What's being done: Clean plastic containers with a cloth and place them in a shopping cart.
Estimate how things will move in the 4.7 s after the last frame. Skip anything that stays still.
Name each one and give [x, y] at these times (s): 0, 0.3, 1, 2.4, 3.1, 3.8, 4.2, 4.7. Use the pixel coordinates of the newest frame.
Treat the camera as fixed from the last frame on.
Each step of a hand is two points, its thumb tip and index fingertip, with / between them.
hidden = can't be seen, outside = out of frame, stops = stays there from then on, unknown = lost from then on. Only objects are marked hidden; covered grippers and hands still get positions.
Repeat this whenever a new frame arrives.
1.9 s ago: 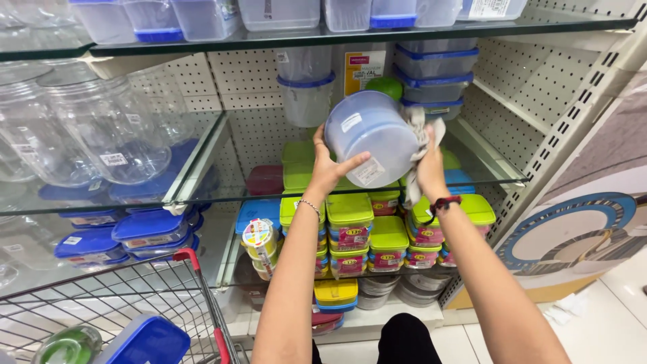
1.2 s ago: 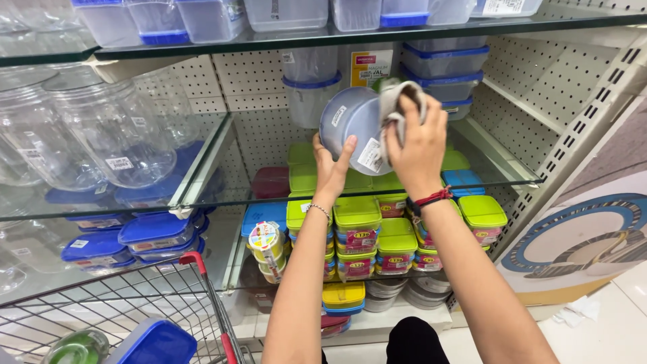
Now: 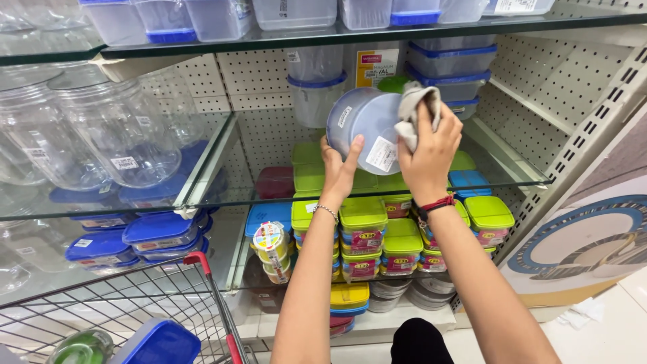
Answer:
grey cleaning cloth: [414, 111] [380, 151] [379, 141] [399, 170] [302, 149] [294, 156] [300, 158] [302, 155]
round clear container with blue lid: [368, 131] [371, 127] [369, 130] [343, 131] [262, 122] [260, 112] [258, 108] [261, 102]
left hand: [360, 139]/[331, 132] [354, 139]/[330, 131] [354, 138]/[332, 132] [358, 154]/[290, 120] [275, 146]/[229, 128] [272, 152]/[271, 133] [270, 156]/[254, 128] [274, 148]/[268, 129]
right hand: [395, 140]/[414, 107] [375, 170]/[379, 135] [382, 164]/[384, 123] [369, 159]/[383, 151] [294, 161]/[307, 128] [294, 166]/[288, 134] [301, 161]/[293, 135] [301, 165]/[297, 137]

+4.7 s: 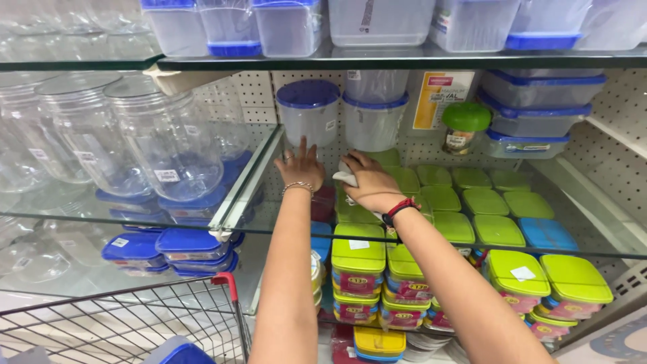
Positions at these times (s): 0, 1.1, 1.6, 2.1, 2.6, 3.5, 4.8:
grey cleaning cloth: [346, 176] [326, 208] [206, 357] outside [395, 216] [488, 170] [553, 145]
round blue-lidded container with green label: hidden outside outside outside [311, 238] [482, 205] [501, 191]
left hand: [316, 164]/[312, 144] [314, 220]/[311, 205] outside outside [265, 225]/[251, 202] [453, 186]/[439, 160] [478, 218]/[427, 159]
right hand: [344, 186]/[343, 156] [330, 217]/[324, 200] [189, 345]/[187, 335] outside [362, 209]/[372, 198] [491, 184]/[469, 162] [536, 139]/[554, 149]

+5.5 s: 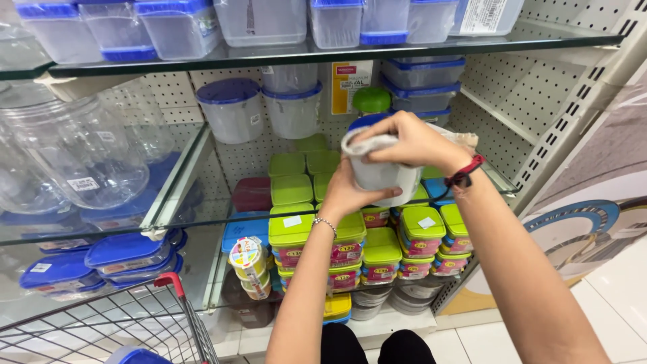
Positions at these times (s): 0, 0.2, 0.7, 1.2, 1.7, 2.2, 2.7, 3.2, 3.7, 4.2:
grey cleaning cloth: [372, 148] [379, 135] [383, 120] [396, 124] [405, 126] [404, 125] [375, 137] [448, 136] [393, 156] [448, 135]
round blue-lidded container with green label: [386, 167] [385, 164] [396, 166] [419, 164] [425, 169] [422, 172] [395, 169] [400, 161] [402, 166] [398, 160]
left hand: [397, 194]/[358, 139] [397, 194]/[349, 141] [407, 197]/[351, 133] [419, 196]/[374, 128] [419, 195]/[375, 127] [412, 190]/[382, 139] [409, 176]/[370, 139] [409, 181]/[358, 127] [413, 190]/[368, 130] [404, 177]/[360, 132]
right hand: [368, 161]/[357, 139] [382, 145]/[370, 137] [385, 118]/[372, 115] [394, 131]/[401, 122] [400, 134]/[406, 122] [400, 133]/[405, 123] [362, 133]/[365, 126] [389, 112]/[409, 104] [403, 145]/[399, 146] [435, 147]/[456, 130]

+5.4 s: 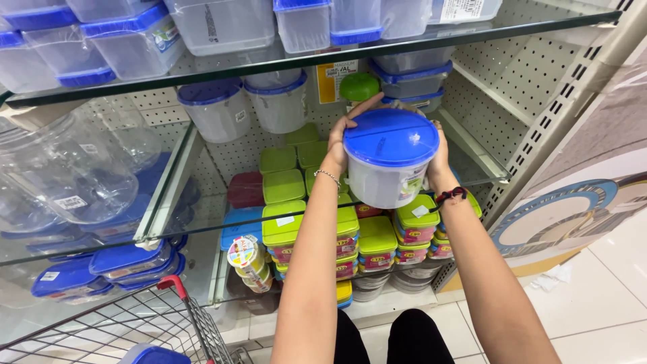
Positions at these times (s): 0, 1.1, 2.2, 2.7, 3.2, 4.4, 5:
grey cleaning cloth: [406, 106] [409, 105] [378, 173] [259, 172] [250, 128] [250, 154] [152, 322]
round blue-lidded container with green label: [390, 158] [407, 151] [344, 112] [207, 114] [207, 110] [216, 80] hidden
rectangular clear container with blue lid: [156, 356] [156, 356] [156, 356] [156, 356] [156, 356] [156, 356] outside
left hand: [351, 121]/[365, 115] [402, 153]/[372, 105] [362, 135]/[312, 109] [238, 144]/[160, 123] [234, 116]/[154, 95] [240, 164]/[223, 153] outside/[125, 353]
right hand: [439, 123]/[418, 123] [442, 121]/[418, 119] [396, 119]/[366, 126] [264, 130]/[259, 130] [247, 129]/[254, 94] [248, 164]/[241, 146] [159, 325]/[155, 313]

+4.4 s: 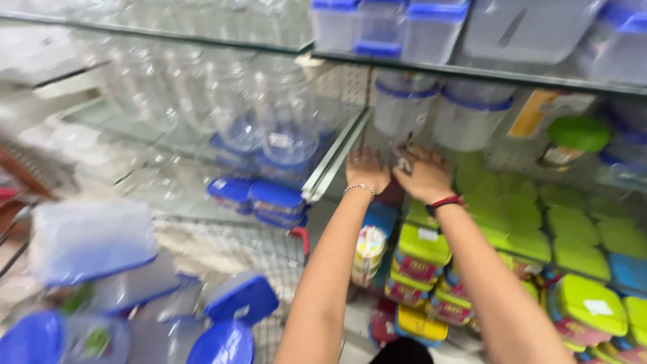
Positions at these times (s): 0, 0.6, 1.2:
grey cleaning cloth: [402, 162] [262, 268] [274, 274]
left hand: [386, 166]/[373, 149] [243, 302]/[229, 279] [229, 304]/[224, 276]
right hand: [397, 170]/[397, 150] [268, 274]/[267, 261] [265, 276]/[270, 250]

